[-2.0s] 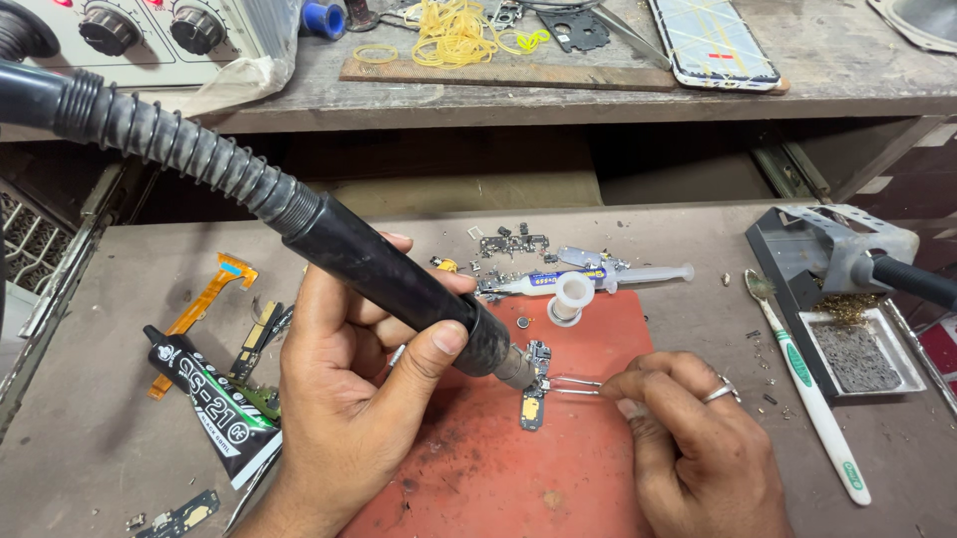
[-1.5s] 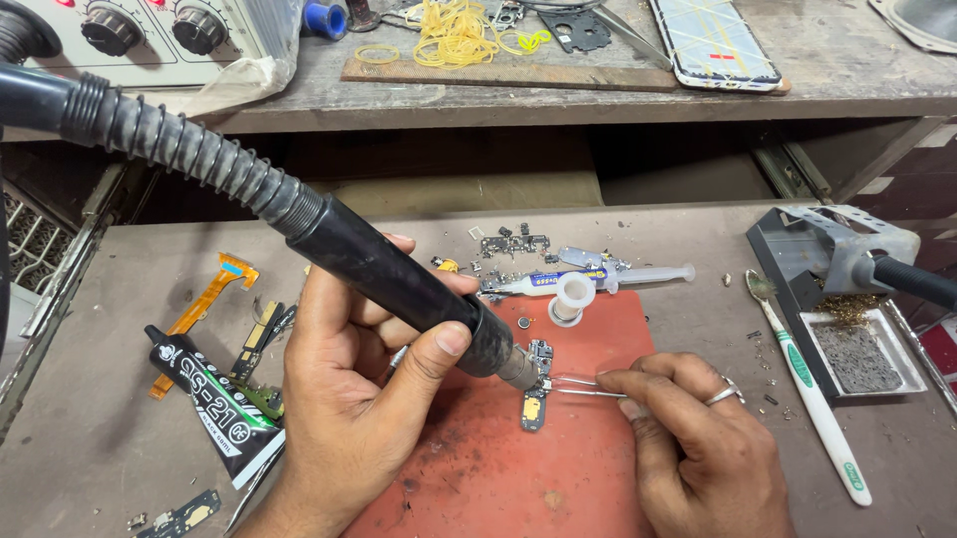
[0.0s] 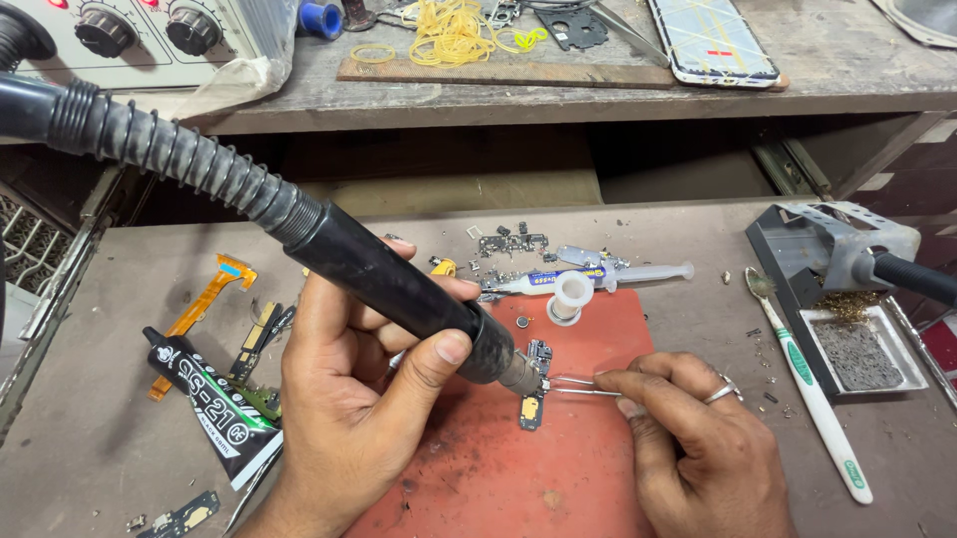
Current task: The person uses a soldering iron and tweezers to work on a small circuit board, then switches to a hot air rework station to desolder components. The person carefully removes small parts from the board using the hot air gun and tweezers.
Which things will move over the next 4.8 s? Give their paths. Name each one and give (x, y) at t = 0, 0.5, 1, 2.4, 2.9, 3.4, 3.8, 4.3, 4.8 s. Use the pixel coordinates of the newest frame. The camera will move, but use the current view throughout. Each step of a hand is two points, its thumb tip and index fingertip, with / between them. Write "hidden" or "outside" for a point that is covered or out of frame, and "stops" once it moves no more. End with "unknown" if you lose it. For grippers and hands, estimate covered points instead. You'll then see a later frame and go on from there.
black hot air gun: (386, 284) (387, 286) (383, 285) (386, 286) (385, 287) (384, 285) (380, 281) (378, 280) (332, 262)
curved metal tweezers: (600, 389) (601, 389) (600, 390) (601, 389) (600, 389) (596, 390) (597, 390) (629, 367) (608, 349)
tiny silver charging port connector: (544, 386) (544, 386) (544, 386) (544, 386) (544, 386) (544, 386) (544, 386) (570, 354) (549, 321)
left hand: (450, 335)/(400, 249) (453, 341)/(403, 255) (453, 339)/(402, 253) (456, 335)/(404, 253) (455, 334)/(404, 253) (458, 333)/(402, 252) (453, 331)/(399, 249) (451, 329)/(394, 249) (407, 299)/(341, 227)
right hand: (647, 419)/(610, 375) (642, 415)/(611, 376) (644, 418)/(609, 376) (640, 415)/(612, 374) (647, 421)/(612, 377) (646, 420)/(610, 379) (649, 423)/(609, 376) (654, 392)/(640, 355) (623, 364)/(619, 344)

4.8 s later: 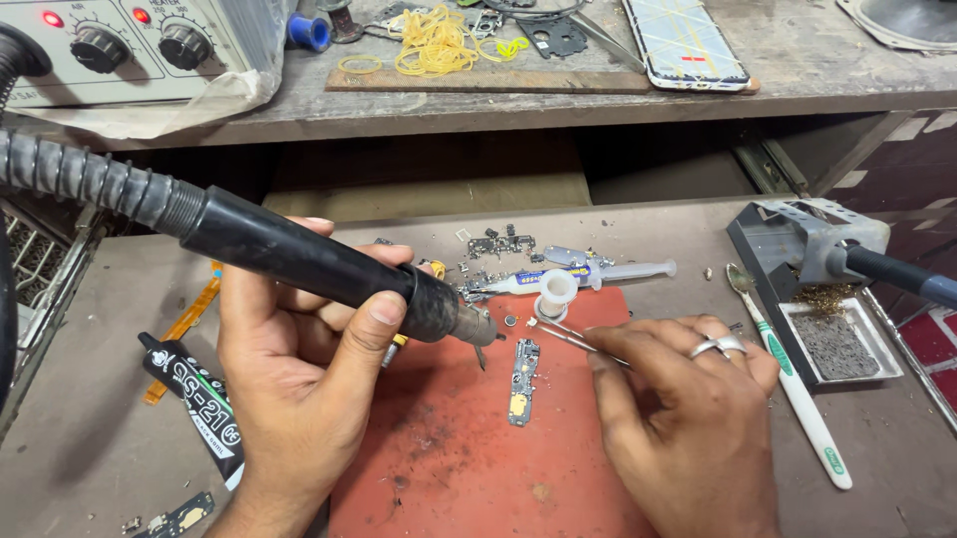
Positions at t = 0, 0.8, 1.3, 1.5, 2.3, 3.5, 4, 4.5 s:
black hot air gun: (317, 267) (327, 273) (329, 271) (330, 272) (354, 283) stops
curved metal tweezers: (589, 347) (564, 342) (553, 337) (553, 340) (590, 407) (599, 370) (598, 362) (583, 358)
left hand: (390, 301)/(325, 234) (397, 308)/(333, 243) (398, 307)/(337, 245) (398, 306)/(336, 243) (414, 326)/(360, 251) (424, 327)/(361, 256) stops
right hand: (603, 361)/(600, 342) (600, 377)/(575, 331) (610, 385)/(565, 329) (609, 387)/(568, 335) (611, 424)/(607, 397) (612, 383)/(614, 360) (610, 378)/(609, 354) (595, 372)/(594, 350)

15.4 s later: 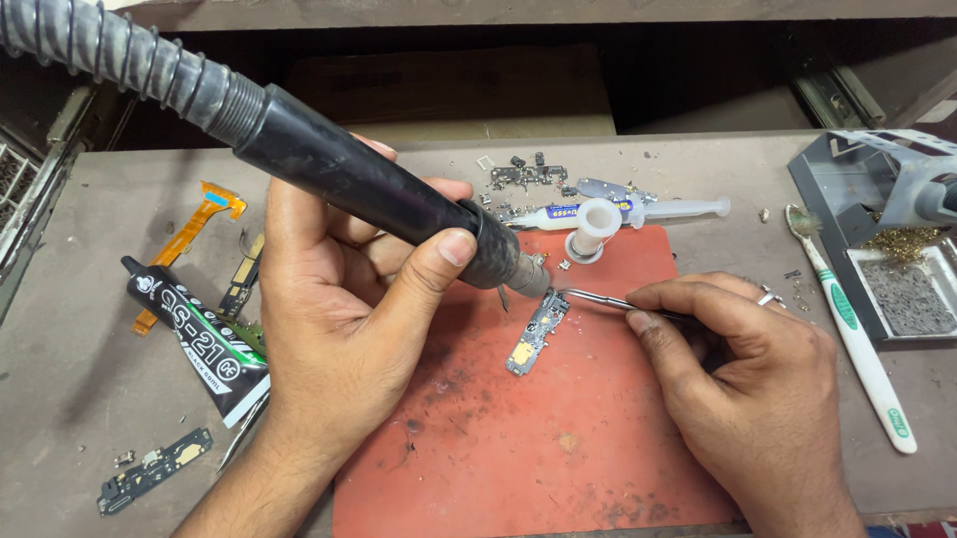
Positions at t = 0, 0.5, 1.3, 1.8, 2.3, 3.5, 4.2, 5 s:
black hot air gun: (374, 191) (374, 190) (368, 193) (359, 189) (344, 188) (356, 193) stops
curved metal tweezers: (625, 306) (626, 305) (640, 292) (656, 299) (638, 299) (619, 303) stops
left hand: (454, 238)/(385, 166) (458, 237)/(388, 165) (445, 239)/(377, 162) (440, 232)/(365, 157) (431, 227)/(357, 168) (438, 235)/(371, 173) (437, 236)/(368, 167) (436, 235)/(365, 164)
right hand: (644, 318)/(643, 296) (646, 315)/(643, 296) (654, 303)/(657, 283) (674, 309)/(675, 288) (652, 312)/(654, 288) (635, 315)/(634, 292) stops

